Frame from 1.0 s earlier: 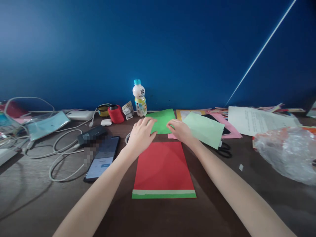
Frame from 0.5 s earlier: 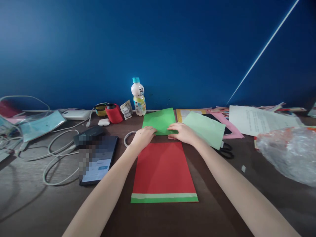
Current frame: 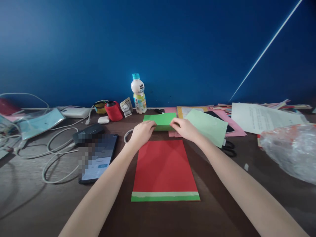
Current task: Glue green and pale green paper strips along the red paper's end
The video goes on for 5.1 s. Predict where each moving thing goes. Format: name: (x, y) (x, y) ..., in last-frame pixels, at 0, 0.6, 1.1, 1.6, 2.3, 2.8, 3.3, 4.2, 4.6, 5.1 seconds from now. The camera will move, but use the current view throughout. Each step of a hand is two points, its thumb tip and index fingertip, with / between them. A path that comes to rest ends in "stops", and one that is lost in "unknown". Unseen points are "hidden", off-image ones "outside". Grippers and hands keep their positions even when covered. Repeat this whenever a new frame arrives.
bright green paper sheet: (160, 122) (162, 142) (161, 144) stops
left hand: (154, 128)/(156, 128) (161, 156)/(156, 157) (157, 157)/(152, 161) (158, 161)/(154, 163) (159, 163)/(152, 163) (158, 163)/(152, 164) (158, 164)/(152, 164) (146, 164)/(143, 166) (146, 166)/(140, 163) (139, 164)/(137, 165)
right hand: (171, 124)/(170, 128) (174, 154)/(176, 154) (174, 159)/(178, 159) (175, 162)/(176, 161) (175, 164)/(179, 159) stops

